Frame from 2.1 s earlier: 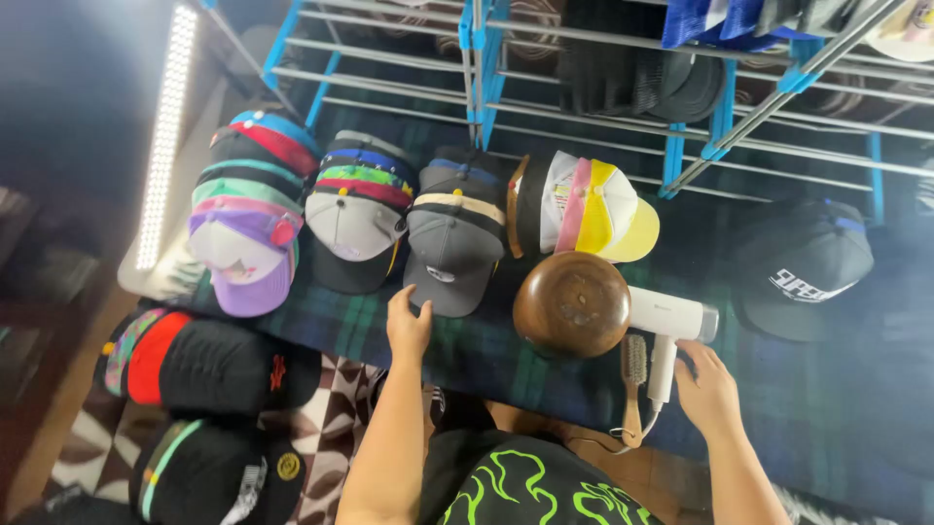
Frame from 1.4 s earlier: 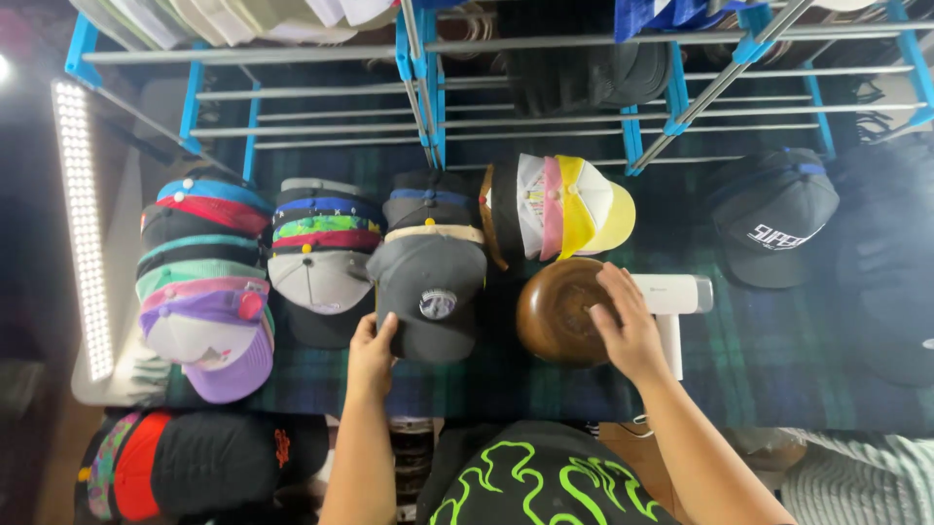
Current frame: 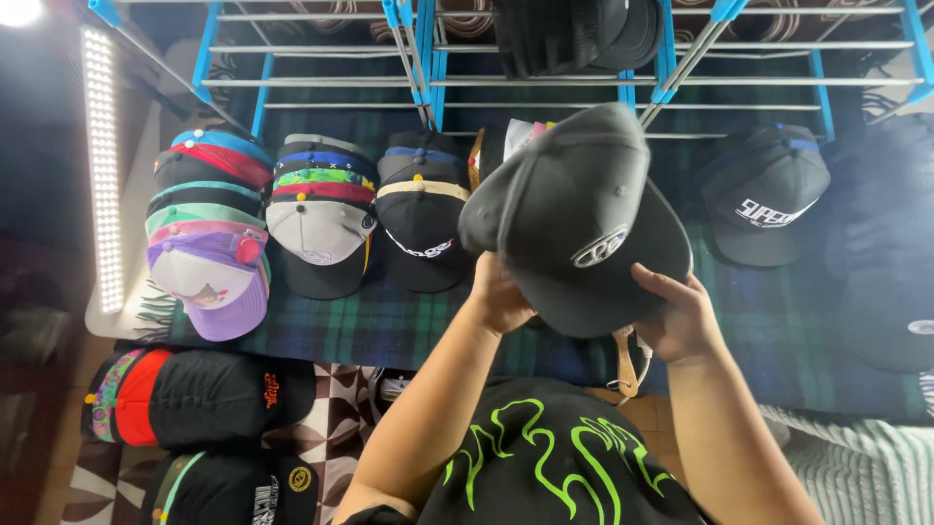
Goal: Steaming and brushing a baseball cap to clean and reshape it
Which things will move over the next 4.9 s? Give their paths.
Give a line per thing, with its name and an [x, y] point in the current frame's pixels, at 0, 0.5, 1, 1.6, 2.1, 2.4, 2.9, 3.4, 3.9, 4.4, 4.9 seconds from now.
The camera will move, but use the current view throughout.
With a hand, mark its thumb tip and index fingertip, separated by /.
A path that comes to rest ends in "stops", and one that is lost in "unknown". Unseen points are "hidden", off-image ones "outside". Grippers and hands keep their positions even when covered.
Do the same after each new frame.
dark gray baseball cap with round logo: [575, 219] [635, 213] [629, 261] [551, 189] [564, 240] [558, 251] [551, 287] stops
left hand: [503, 225]/[545, 227] [533, 194]/[569, 162] [574, 264]/[578, 255] [504, 156]/[510, 161] [525, 264]/[515, 243] [518, 271]/[496, 253] [505, 313]/[499, 306] [486, 268]/[473, 249] [522, 225]/[526, 212] [515, 264]/[505, 234] [517, 230]/[520, 219]
right hand: [631, 262]/[641, 250] [691, 219]/[687, 200] [658, 255]/[644, 251] [658, 262]/[654, 236] [627, 304]/[621, 282] [613, 305]/[629, 265] [584, 357]/[601, 310] [628, 302]/[647, 272] [587, 246]/[586, 228] [607, 280]/[614, 249] [594, 250]/[594, 229]

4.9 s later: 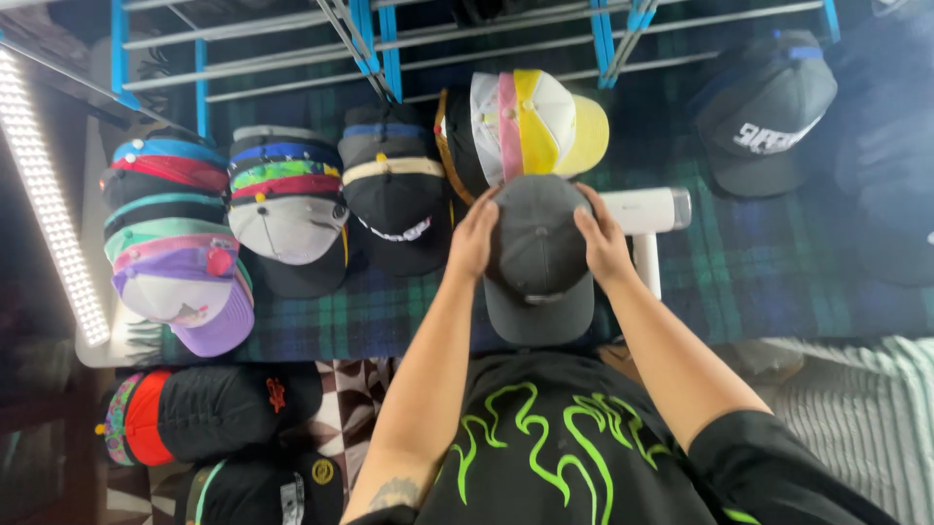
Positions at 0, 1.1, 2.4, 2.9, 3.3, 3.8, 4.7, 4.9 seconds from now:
dark gray baseball cap with round logo: [539, 257] [534, 259] [538, 261] [535, 257] [539, 272] [540, 236] [539, 259] [537, 260]
wooden brush: hidden [618, 282] [548, 169] [478, 299] [431, 291] [520, 269] [620, 243] [635, 258]
left hand: [494, 200]/[497, 186] [508, 317]/[496, 308] [517, 325]/[501, 314] [513, 323]/[496, 313] [513, 322]/[500, 312] [520, 324]/[506, 317] [509, 329]/[503, 326] [513, 315]/[493, 300]
right hand: [579, 210]/[577, 187] [607, 325]/[622, 282] [603, 170]/[576, 153] [557, 285]/[537, 279] [518, 257]/[516, 263] [475, 311]/[477, 298] [656, 282]/[634, 271] [664, 298]/[662, 273]

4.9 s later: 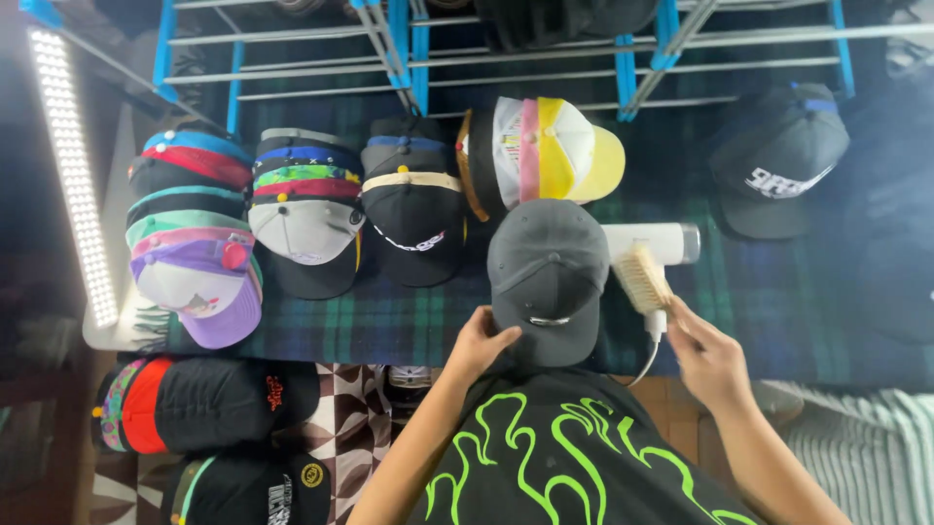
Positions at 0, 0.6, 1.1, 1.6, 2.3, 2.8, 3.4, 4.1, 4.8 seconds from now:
wooden brush: [648, 287] [601, 212] [606, 211] [588, 187] [490, 309] [523, 193] [620, 302] [639, 387] [545, 443]
left hand: [521, 332]/[502, 315] [529, 325]/[500, 305] [526, 324]/[499, 305] [523, 327]/[502, 311] [521, 337]/[504, 324] [516, 340]/[498, 337] [492, 257]/[484, 230] [585, 247]/[587, 216] [585, 252]/[584, 219]
right hand: [672, 328]/[672, 303] [627, 240]/[625, 240] [638, 233]/[636, 229] [613, 212]/[630, 217] [487, 299]/[504, 293] [543, 190]/[538, 184] [624, 343]/[628, 320] [652, 434]/[660, 402] [536, 490]/[549, 462]

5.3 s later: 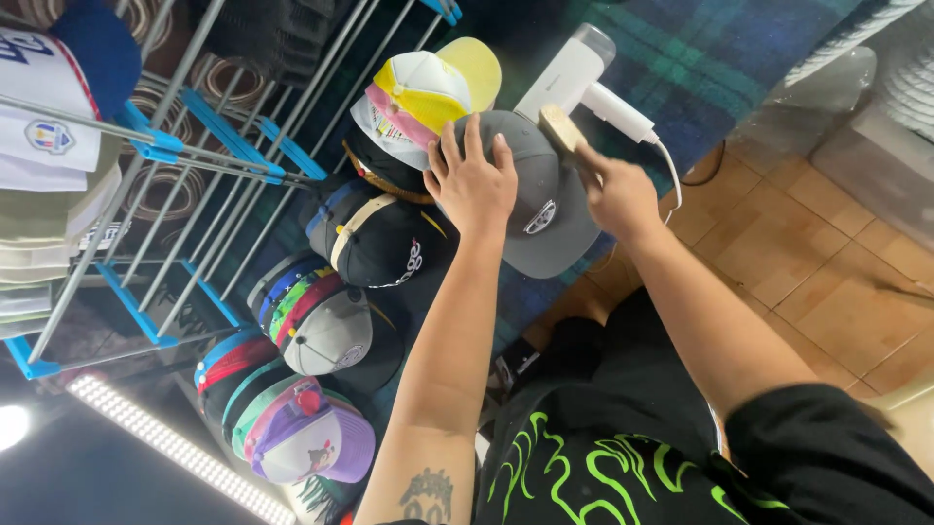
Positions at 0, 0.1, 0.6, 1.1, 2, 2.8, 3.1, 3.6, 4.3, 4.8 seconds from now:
dark gray baseball cap with round logo: [531, 195] [531, 195] [531, 195] [531, 195] [531, 195] [531, 195] [531, 195] [531, 195] [515, 183] [513, 183]
wooden brush: [569, 141] [588, 185] [578, 178] [599, 335] [666, 235] [566, 150] [531, 142] [617, 265] [580, 319] [574, 155]
left hand: [497, 140]/[473, 117] [497, 138]/[472, 115] [492, 140]/[467, 118] [493, 138]/[466, 117] [485, 147]/[471, 115] [402, 143]/[440, 124] [402, 140]/[447, 123] [409, 141]/[444, 125] [481, 258]/[513, 239] [514, 257]/[526, 248]
right hand: [584, 173]/[574, 149] [601, 233]/[598, 213] [590, 216]/[589, 186] [640, 370]/[619, 349] [708, 271]/[686, 251] [590, 195]/[574, 169] [555, 189]/[550, 157] [636, 307]/[633, 275] [616, 346]/[601, 329] [589, 197]/[588, 168]

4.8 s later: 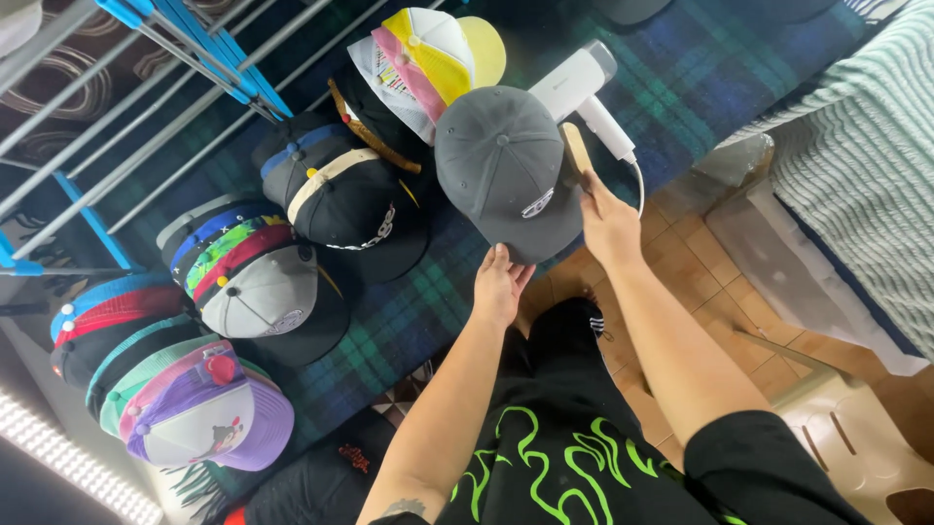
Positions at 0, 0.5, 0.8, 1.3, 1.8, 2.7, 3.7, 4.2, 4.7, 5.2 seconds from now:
dark gray baseball cap with round logo: [508, 172] [508, 165] [508, 172] [509, 173] [506, 173] [514, 192] [506, 186] [497, 191] [504, 185] [507, 184]
wooden brush: [578, 156] [452, 243] [574, 214] [641, 177] [521, 128] [339, 89] [645, 65] [713, 30] outside outside
white handheld steamer: [572, 83] [572, 83] [572, 83] [572, 83] [572, 83] [572, 83] [572, 83] [572, 83] [573, 75] [604, 31]
left hand: [500, 243]/[510, 237] [474, 249]/[511, 240] [471, 248]/[501, 257] [490, 236]/[512, 237] [510, 241]/[514, 242] [512, 243]/[512, 244] [511, 245]/[513, 248] [508, 254]/[510, 258] [519, 251]/[517, 259] [513, 231]/[503, 235]
right hand: [584, 198]/[587, 172] [519, 259]/[496, 247] [632, 246]/[628, 250] [651, 235]/[658, 237] [561, 221]/[550, 217] [451, 148]/[456, 146] [616, 184]/[607, 185] [673, 135]/[684, 120] [599, 141]/[594, 103] [644, 112]/[636, 49]

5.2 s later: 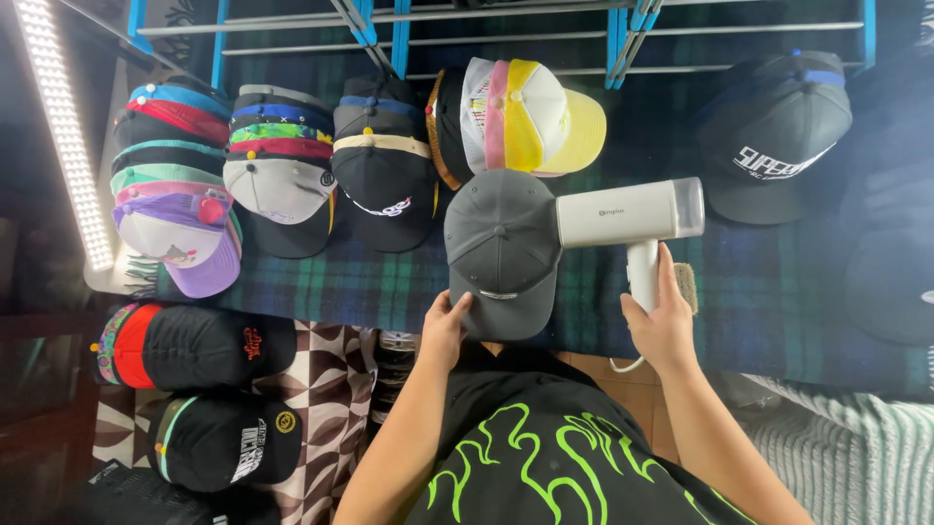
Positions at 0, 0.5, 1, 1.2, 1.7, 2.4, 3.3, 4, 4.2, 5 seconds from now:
dark gray baseball cap with round logo: [501, 254] [502, 254] [501, 254] [498, 255] [490, 255] [481, 252] [426, 241] [391, 243] stops
white handheld steamer: [630, 214] [623, 207] [624, 213] [584, 196] [527, 159] [420, 119] [327, 240] [372, 172] [389, 183] [399, 130]
left hand: [472, 292]/[467, 287] [474, 291]/[466, 283] [474, 294]/[464, 284] [473, 297]/[461, 283] [465, 305]/[464, 289] [455, 309]/[458, 291] [373, 259]/[412, 262] [407, 215]/[414, 220] [415, 234]/[423, 214] [412, 171]/[392, 141]
right hand: [628, 296]/[666, 244] [632, 291]/[665, 240] [639, 298]/[669, 245] [614, 273]/[624, 228] [607, 221]/[590, 163] [485, 129]/[461, 101] [372, 268]/[365, 252] [392, 313]/[393, 284] [483, 276]/[487, 254] [473, 261]/[539, 214]

